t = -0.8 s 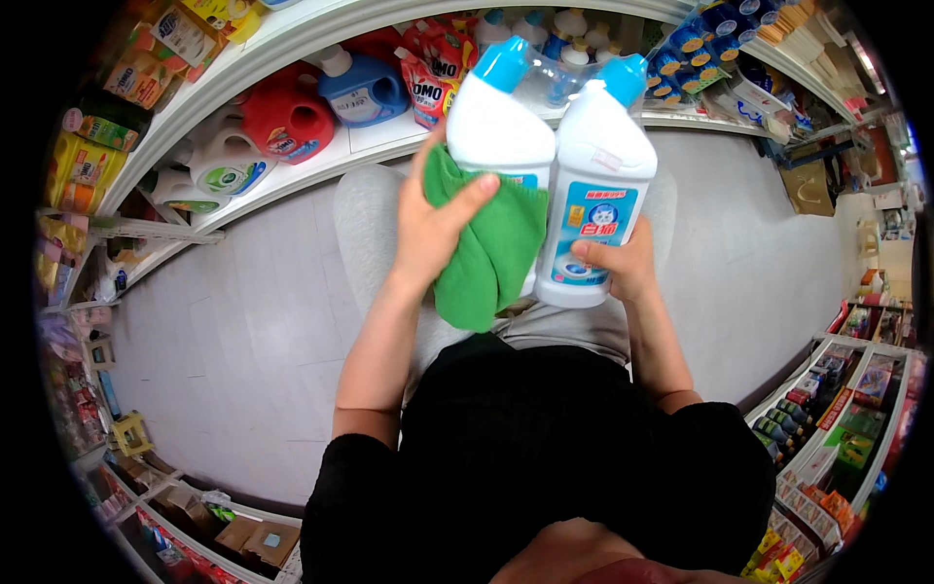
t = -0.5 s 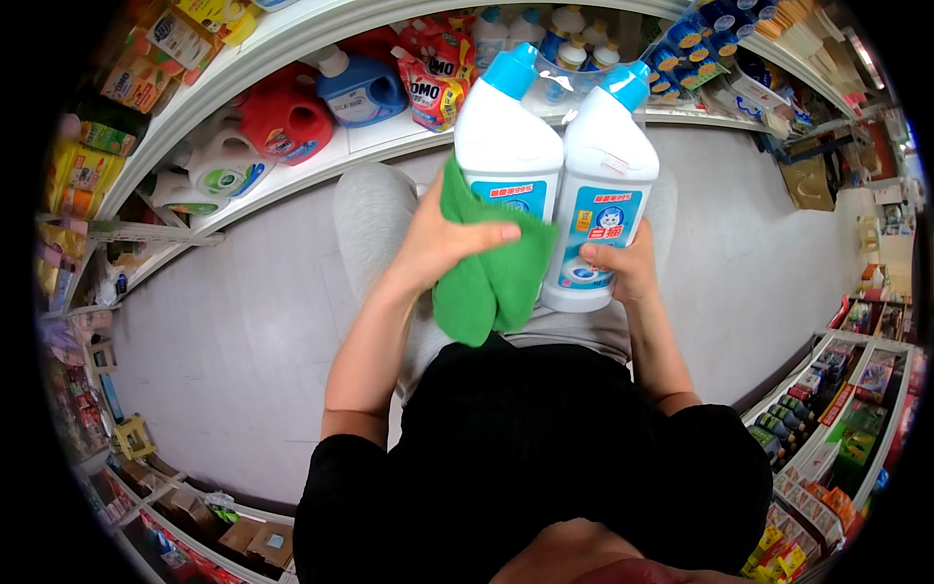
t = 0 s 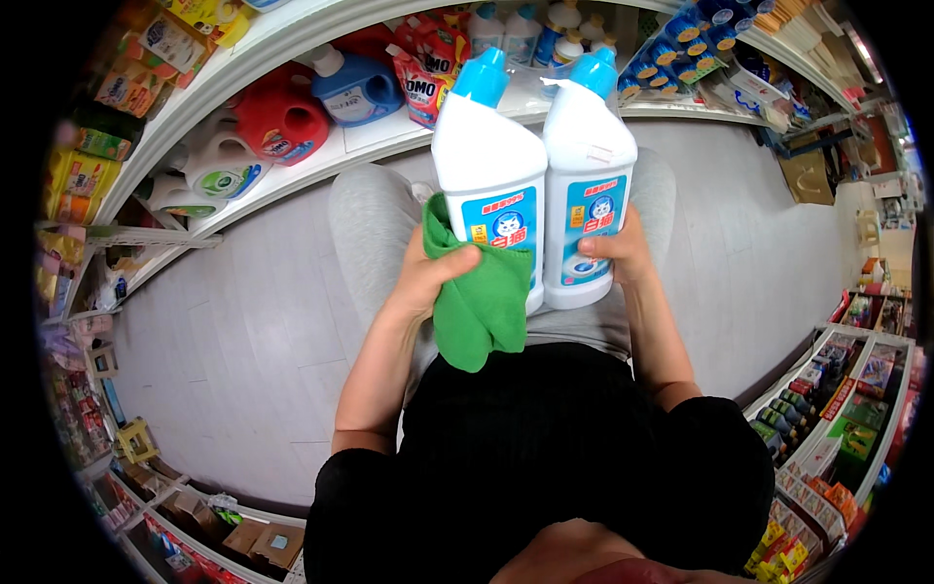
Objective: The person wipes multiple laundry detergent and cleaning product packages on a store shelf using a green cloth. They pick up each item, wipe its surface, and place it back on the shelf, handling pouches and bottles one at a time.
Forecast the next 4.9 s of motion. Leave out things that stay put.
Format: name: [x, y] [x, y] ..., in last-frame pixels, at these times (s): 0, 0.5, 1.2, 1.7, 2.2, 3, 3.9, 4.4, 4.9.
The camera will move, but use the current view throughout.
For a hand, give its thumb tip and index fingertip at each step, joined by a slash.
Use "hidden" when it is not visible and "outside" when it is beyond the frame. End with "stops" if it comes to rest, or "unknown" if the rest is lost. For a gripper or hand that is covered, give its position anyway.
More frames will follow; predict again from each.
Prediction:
twin pack of white cleaner bottles with blue caps: [540, 187] [516, 202] [463, 250] [544, 158] [531, 194] [527, 117] [508, 65] stops
green cloth: [477, 296] [409, 277] [554, 181] [433, 296] [478, 265] [477, 225] [489, 242] stops
left hand: [476, 238]/[481, 208] [418, 181]/[456, 178] [415, 181]/[454, 178] [429, 202]/[467, 198] [444, 216]/[456, 212] [428, 209]/[476, 203] [442, 219]/[481, 199] [435, 213]/[485, 196] [438, 213]/[491, 206]
right hand: [575, 244]/[570, 201] [565, 261]/[553, 212] [524, 280]/[505, 242] [576, 189]/[572, 173] [550, 262]/[585, 206] [581, 88]/[592, 89] [545, 63]/[526, 50] [543, 64]/[526, 50] [512, 21]/outside

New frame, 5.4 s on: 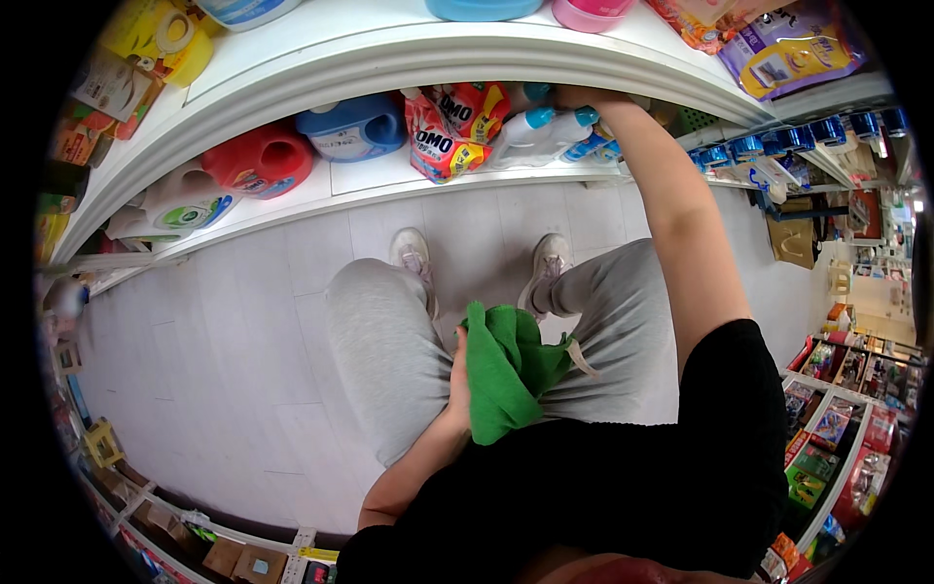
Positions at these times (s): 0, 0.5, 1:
green cloth: [508, 368] [505, 370] [488, 390]
left hand: [453, 328]/[511, 328] [453, 330]/[508, 330] [558, 381]/[556, 346]
right hand: [545, 89]/[543, 59] [545, 99]/[541, 74] [619, 168]/[615, 143]

